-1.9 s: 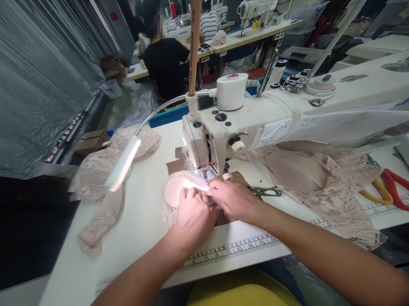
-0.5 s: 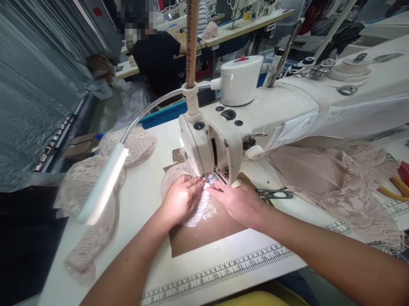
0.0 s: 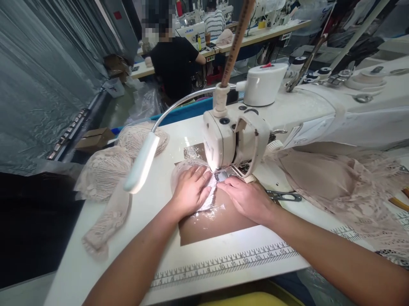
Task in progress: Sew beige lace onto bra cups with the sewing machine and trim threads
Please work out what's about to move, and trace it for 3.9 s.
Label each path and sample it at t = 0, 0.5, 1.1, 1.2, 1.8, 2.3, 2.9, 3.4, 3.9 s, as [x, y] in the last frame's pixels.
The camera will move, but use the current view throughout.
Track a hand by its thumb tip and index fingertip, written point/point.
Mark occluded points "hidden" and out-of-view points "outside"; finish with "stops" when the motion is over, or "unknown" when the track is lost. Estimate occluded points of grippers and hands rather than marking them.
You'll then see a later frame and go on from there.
beige lace bra cup: [194, 184] [174, 206] [134, 221] stops
beige lace bra cup: [107, 224] [107, 224] [187, 255] [206, 244] [229, 239] [220, 258] [225, 261] [221, 265] [227, 275]
left hand: [209, 187]/[211, 174] [152, 211]/[145, 190] [165, 291]/[154, 286] [170, 264]/[157, 266] [189, 298]/[184, 234] outside/[214, 252] [205, 293]/[213, 266] [200, 280]/[223, 257] outside/[207, 261]
right hand: [230, 190]/[218, 186] [227, 191]/[217, 187] [204, 298]/[181, 232] [216, 274]/[193, 237] outside [235, 258]/[237, 260] [245, 264]/[245, 245] [244, 249]/[253, 255] [234, 305]/[236, 303]

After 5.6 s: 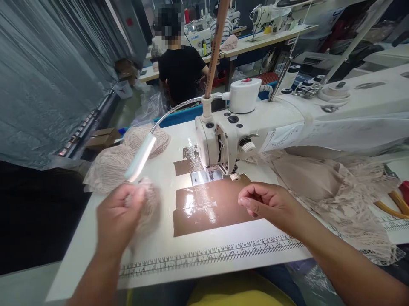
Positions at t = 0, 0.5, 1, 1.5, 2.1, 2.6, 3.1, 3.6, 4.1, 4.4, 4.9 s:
beige lace bra cup: [143, 207] [190, 192] [188, 186] [190, 183] [186, 183] [209, 233] [205, 219] [200, 210] [198, 203] stops
left hand: [151, 189]/[150, 194] [217, 202]/[213, 207] [212, 189]/[215, 189] [208, 183]/[211, 188] [196, 190]/[206, 184] [209, 210]/[214, 198] [206, 196]/[214, 182] [199, 193]/[211, 186] [205, 202]/[204, 206] [206, 206]/[211, 204] [210, 213]/[221, 205]
right hand: [240, 199]/[241, 204] [226, 197]/[217, 198] [225, 189]/[214, 184] [229, 189]/[215, 184] [226, 190]/[215, 189] [224, 195]/[215, 195] [225, 189]/[214, 185] [224, 189]/[219, 191] [229, 190]/[220, 191] [236, 212]/[222, 210] [241, 214]/[224, 212]

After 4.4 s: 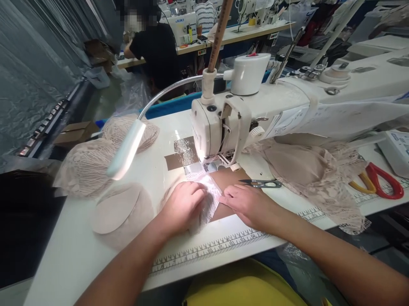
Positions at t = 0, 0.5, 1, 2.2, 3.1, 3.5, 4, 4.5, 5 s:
beige lace bra cup: [194, 198] [191, 197] [190, 198] [181, 177] [175, 171] [175, 171] [189, 191] [194, 200] [191, 193]
left hand: [203, 200]/[208, 197] [207, 206]/[218, 197] [207, 207]/[218, 195] [194, 185]/[207, 174] [197, 176]/[207, 170] [196, 177]/[206, 169] [193, 180]/[192, 178] [204, 188]/[207, 180] [199, 186]/[208, 175]
right hand: [233, 203]/[219, 202] [238, 204]/[221, 204] [232, 199]/[220, 198] [223, 187]/[215, 188] [219, 179]/[207, 176] [219, 179]/[207, 177] [220, 177]/[209, 177] [219, 180]/[210, 179] [218, 180]/[208, 177]

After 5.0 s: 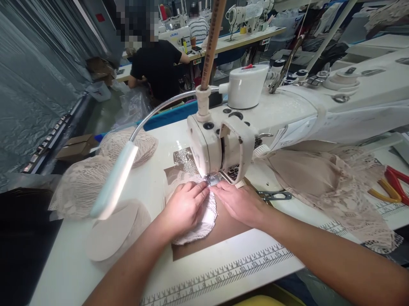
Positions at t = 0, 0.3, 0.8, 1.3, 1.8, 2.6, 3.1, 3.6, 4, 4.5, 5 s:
beige lace bra cup: [193, 210] [190, 201] [187, 197] [184, 193] [185, 192] [182, 192] stops
right hand: [221, 194]/[211, 190] [221, 193]/[212, 191] [221, 195]/[211, 193] [221, 194]/[210, 190] [222, 196]/[210, 193] [221, 204]/[206, 202] [224, 202]/[213, 201] [225, 203]/[214, 202] [226, 202]/[214, 201] [225, 201]/[214, 199] [223, 196]/[210, 193]

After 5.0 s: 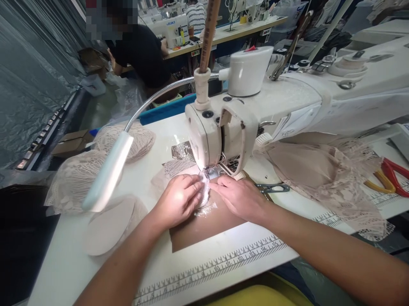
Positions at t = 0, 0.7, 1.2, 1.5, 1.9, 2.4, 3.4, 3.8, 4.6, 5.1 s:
beige lace bra cup: [115, 226] [115, 226] [115, 226] [115, 226] [115, 226] [115, 226] [115, 226] [115, 226] [114, 239] [205, 242]
beige lace bra cup: [180, 184] [179, 186] [179, 185] [179, 185] [178, 185] [176, 185] [173, 180] [169, 173] [159, 171] [159, 171]
left hand: [201, 195]/[207, 185] [205, 203]/[206, 202] [206, 198]/[211, 191] [209, 197]/[209, 190] [208, 195]/[210, 186] [207, 191]/[208, 181] [201, 190]/[206, 182] [190, 180]/[195, 173] [105, 221]/[100, 223] [195, 224]/[196, 208]
right hand: [221, 190]/[209, 186] [220, 199]/[207, 196] [222, 200]/[211, 199] [222, 199]/[212, 199] [224, 197]/[211, 196] [223, 190]/[211, 187] [222, 190]/[208, 184] [221, 189]/[208, 185] [219, 190]/[208, 186] [223, 195]/[223, 202]

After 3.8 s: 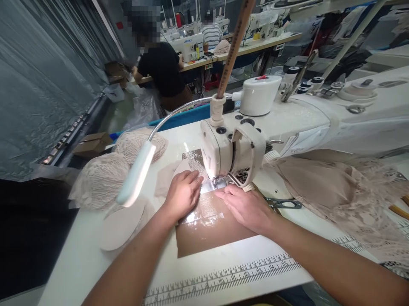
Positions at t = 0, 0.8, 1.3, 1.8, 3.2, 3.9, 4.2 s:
beige lace bra cup: [126, 224] [125, 237] [211, 251] [213, 239] [213, 233] [211, 226] [212, 223]
beige lace bra cup: [179, 178] [170, 176] stops
left hand: [199, 187]/[204, 181] [119, 218]/[114, 219] [202, 231]/[204, 215] [212, 207]/[206, 196] [200, 187]/[203, 189] [215, 207]/[215, 189] [216, 205]/[215, 187]
right hand: [229, 198]/[216, 194] [226, 199]/[216, 195] [231, 204]/[230, 212] [225, 220]/[232, 223] [225, 209]/[224, 207] [225, 201]/[221, 195] [225, 198]/[223, 195]

